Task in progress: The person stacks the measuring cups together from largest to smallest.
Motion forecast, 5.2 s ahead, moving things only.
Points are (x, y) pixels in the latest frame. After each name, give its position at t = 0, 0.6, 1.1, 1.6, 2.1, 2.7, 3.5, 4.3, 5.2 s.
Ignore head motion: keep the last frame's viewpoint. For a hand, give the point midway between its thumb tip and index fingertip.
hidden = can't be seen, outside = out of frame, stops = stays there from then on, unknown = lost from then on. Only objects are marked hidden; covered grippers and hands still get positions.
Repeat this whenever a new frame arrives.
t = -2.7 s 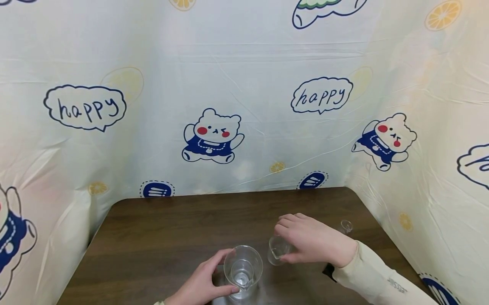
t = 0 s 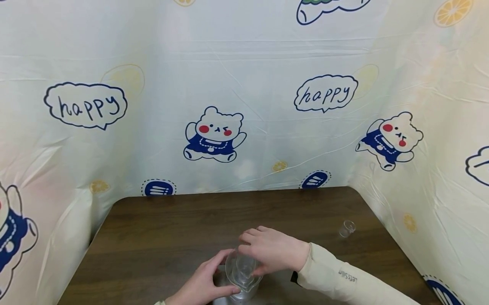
right hand: (239, 266) (237, 268) (238, 269) (238, 270) (237, 266) (237, 266) (249, 259) (262, 253) (282, 245)

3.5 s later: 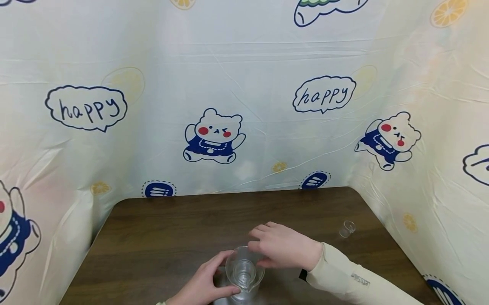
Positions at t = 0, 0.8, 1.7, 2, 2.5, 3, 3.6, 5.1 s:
right hand: (249, 260) (262, 253) (281, 245) (288, 242) (298, 239) (305, 237) (317, 235) (336, 233)

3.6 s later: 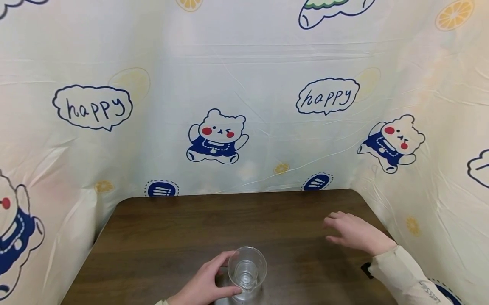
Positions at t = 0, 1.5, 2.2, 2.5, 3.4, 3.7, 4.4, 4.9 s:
right hand: (319, 236) (338, 235) (347, 231) stops

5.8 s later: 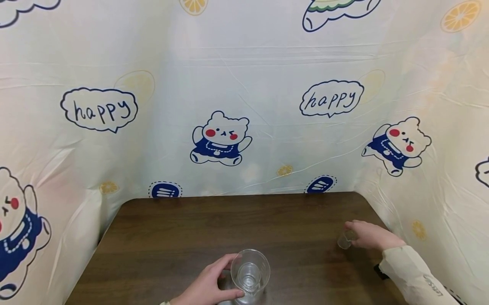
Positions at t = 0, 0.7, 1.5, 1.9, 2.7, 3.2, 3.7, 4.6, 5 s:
small clear glass measuring cup: (346, 239) (342, 239) (331, 241) (326, 241) (316, 246) (310, 249) (305, 251) (289, 254) (281, 254)
right hand: (342, 238) (338, 239) (328, 241) (324, 242) (316, 246) (309, 250) (304, 251) (287, 253) (279, 253)

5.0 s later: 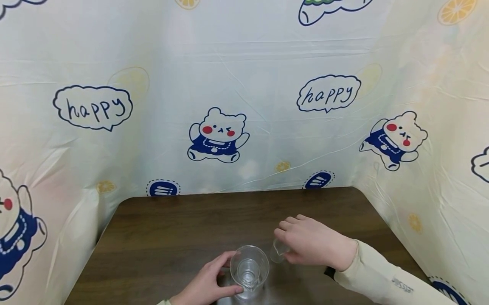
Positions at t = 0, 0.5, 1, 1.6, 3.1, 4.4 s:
small clear glass measuring cup: (280, 250) (273, 250) (263, 250) (255, 255) (248, 268) (247, 272)
right hand: (278, 249) (270, 249) (260, 251) (251, 256) (242, 267) (240, 267)

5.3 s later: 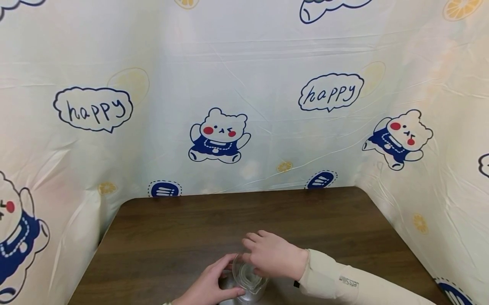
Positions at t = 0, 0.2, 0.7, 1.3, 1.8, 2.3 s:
right hand: (243, 266) (247, 266) (260, 259) (265, 252) (273, 245) (275, 243)

